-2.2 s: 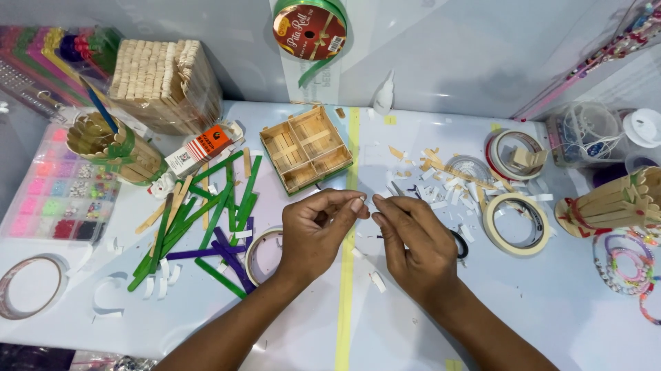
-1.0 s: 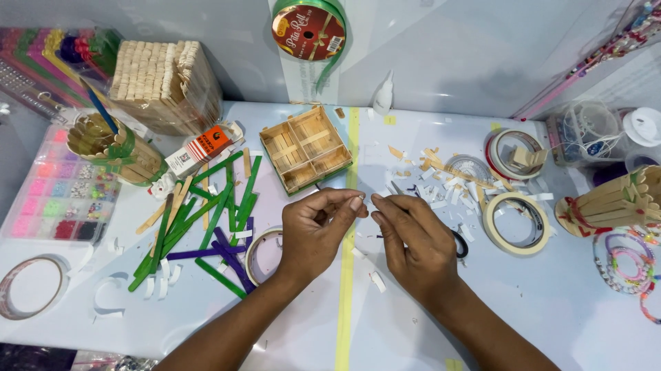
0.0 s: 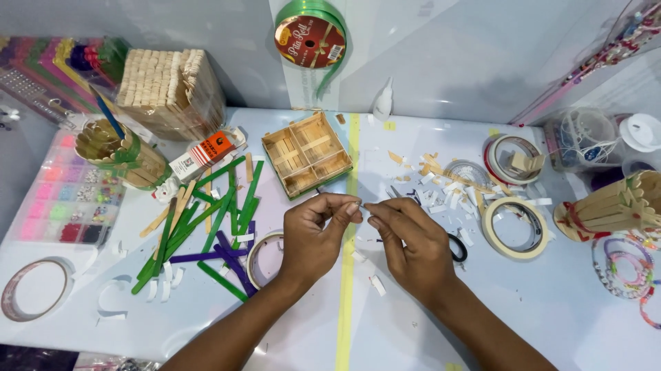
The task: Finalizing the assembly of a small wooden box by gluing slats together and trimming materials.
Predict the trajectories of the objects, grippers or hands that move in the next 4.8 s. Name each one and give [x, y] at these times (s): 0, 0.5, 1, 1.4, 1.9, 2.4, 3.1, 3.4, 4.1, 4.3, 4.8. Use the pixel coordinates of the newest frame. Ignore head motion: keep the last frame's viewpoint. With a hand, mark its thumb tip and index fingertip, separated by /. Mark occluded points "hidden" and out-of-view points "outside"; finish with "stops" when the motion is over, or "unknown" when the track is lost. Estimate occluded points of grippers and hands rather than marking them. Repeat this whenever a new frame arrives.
yellow utility knife: hidden hidden [405, 220] [402, 226] [400, 237] [399, 239] hidden hidden hidden hidden hidden
tiny purple stick piece with tape: [362, 205] [369, 206] [370, 215] [370, 219] [371, 227] [368, 226] stops
left hand: [354, 205]/[358, 202] [366, 206]/[368, 200] [363, 222]/[370, 212] [365, 223]/[372, 215] [366, 236]/[373, 222] [365, 234]/[370, 222] [361, 231]/[367, 220] [362, 230]/[369, 218] [360, 226]/[367, 217] [360, 225]/[366, 215] [358, 222]/[364, 211]
right hand: [376, 216]/[365, 205] [382, 209]/[370, 202] [375, 219]/[377, 211] [374, 219]/[380, 216] [369, 230]/[371, 224] stops

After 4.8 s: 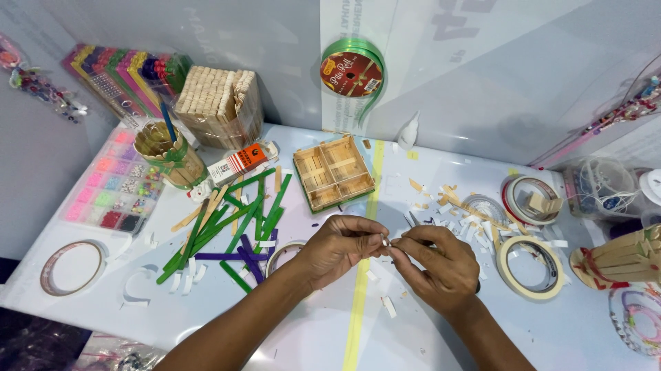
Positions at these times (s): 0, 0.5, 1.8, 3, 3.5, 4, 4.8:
left hand: [378, 240]/[385, 231] [380, 237]/[385, 226] [383, 248]/[389, 237] [387, 255]/[394, 241] [389, 251]/[392, 238] [384, 239]/[393, 230] [386, 244]/[391, 239]
right hand: [390, 246]/[395, 239] [399, 241]/[401, 230] [398, 251]/[403, 243] [397, 248]/[398, 242] [393, 243]/[394, 232] [397, 233]/[393, 227] [396, 239]/[392, 240]

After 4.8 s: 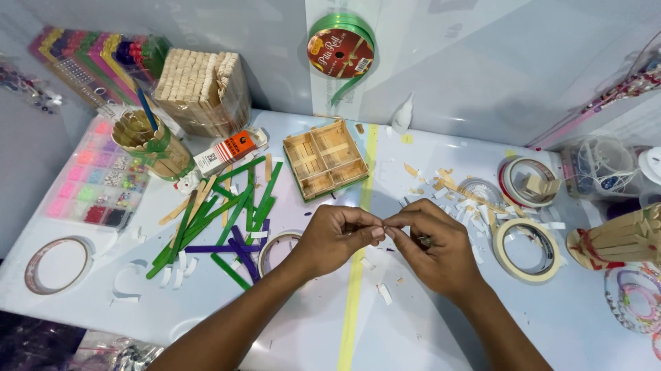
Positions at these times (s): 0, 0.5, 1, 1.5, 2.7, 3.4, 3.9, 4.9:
yellow utility knife: [426, 241] [440, 243] [438, 246] [427, 275] [436, 238] [435, 239] [430, 238] [442, 247]
tiny purple stick piece with tape: [383, 225] [396, 233] [395, 233] [392, 235] [371, 227] [374, 228] stops
left hand: [381, 232]/[386, 227] [393, 239]/[395, 227] [396, 242]/[392, 230] [388, 239]/[391, 224] [371, 231]/[371, 219] [377, 236]/[376, 219] stops
right hand: [391, 227]/[387, 228] [405, 230]/[399, 237] [401, 231]/[397, 238] [396, 233]/[385, 230] [403, 236]/[393, 225] [401, 235]/[385, 229] [400, 234]/[385, 223] [404, 231]/[400, 213]

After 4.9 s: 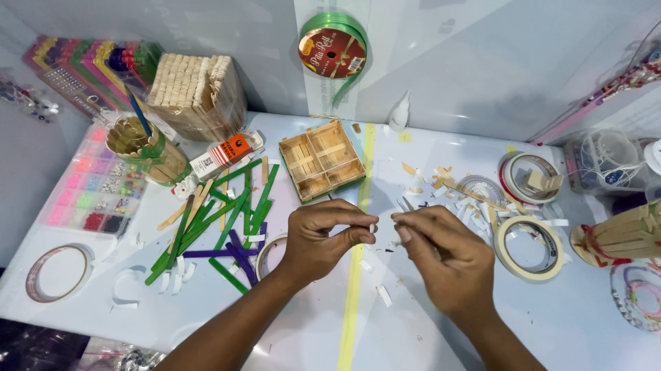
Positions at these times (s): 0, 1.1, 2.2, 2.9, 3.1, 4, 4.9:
yellow utility knife: [440, 247] hidden [382, 262] stops
tiny purple stick piece with tape: [373, 228] [379, 225] [381, 223] [395, 207] [379, 212] [305, 168] [303, 168]
left hand: [376, 239]/[375, 220] [372, 227]/[383, 223] [357, 211]/[375, 216] [294, 203]/[306, 196] [308, 197]/[312, 194] [296, 172]/[302, 184] [293, 170]/[301, 183]
right hand: [401, 232]/[396, 213] [384, 231]/[383, 220] [383, 224]/[385, 220] [405, 211]/[401, 212] [388, 211]/[383, 211] [315, 174]/[316, 174] [311, 177]/[313, 174]

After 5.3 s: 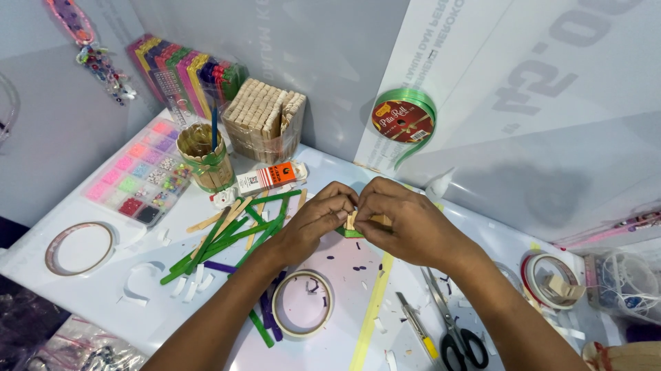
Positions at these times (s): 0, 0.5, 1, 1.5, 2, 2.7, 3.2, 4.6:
left hand: [344, 214]/[347, 228] [346, 214]/[347, 228] [346, 215]/[346, 228] [346, 214]/[347, 228] [350, 218]/[349, 230] [352, 216]/[350, 230] [350, 216]/[350, 231] [353, 216]/[370, 191]
right hand: [359, 226]/[362, 225] [364, 223]/[362, 221] [364, 233]/[355, 227] [363, 234]/[355, 226] [364, 229]/[366, 221] [363, 231]/[365, 232] [364, 230]/[361, 233] [356, 235]/[359, 241]

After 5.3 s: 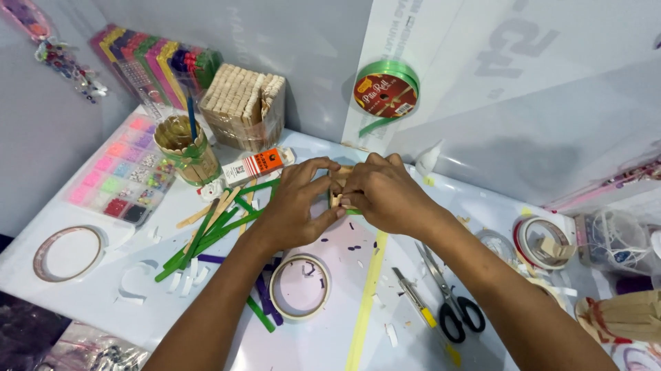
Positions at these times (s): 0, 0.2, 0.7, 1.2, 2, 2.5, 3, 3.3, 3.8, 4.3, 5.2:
yellow utility knife: [422, 307] [422, 307] [422, 307] [422, 307] [422, 307] [422, 307] [422, 307] [433, 319] [441, 275] [417, 257] [406, 248]
tiny purple stick piece: hidden [374, 245] [374, 244] [377, 248] [379, 233] [381, 235] [379, 229] [377, 226] stops
left hand: [343, 212]/[337, 198] [338, 213]/[335, 208] [330, 215]/[342, 200] [309, 186]/[331, 172] [375, 234]/[382, 227] [376, 234]/[378, 232] [375, 230]/[377, 230] [372, 226]/[373, 231] [375, 227]/[376, 230] [370, 225]/[374, 224] [370, 223]/[373, 223]
right hand: [347, 197]/[349, 202] [355, 196]/[356, 194] [382, 240]/[374, 241] [384, 247]/[381, 245] [385, 236]/[380, 238] [387, 236]/[383, 236] [409, 243]/[405, 237] [405, 290]/[409, 284] [408, 252]/[408, 252] [389, 238]/[387, 228] [384, 234]/[379, 222]

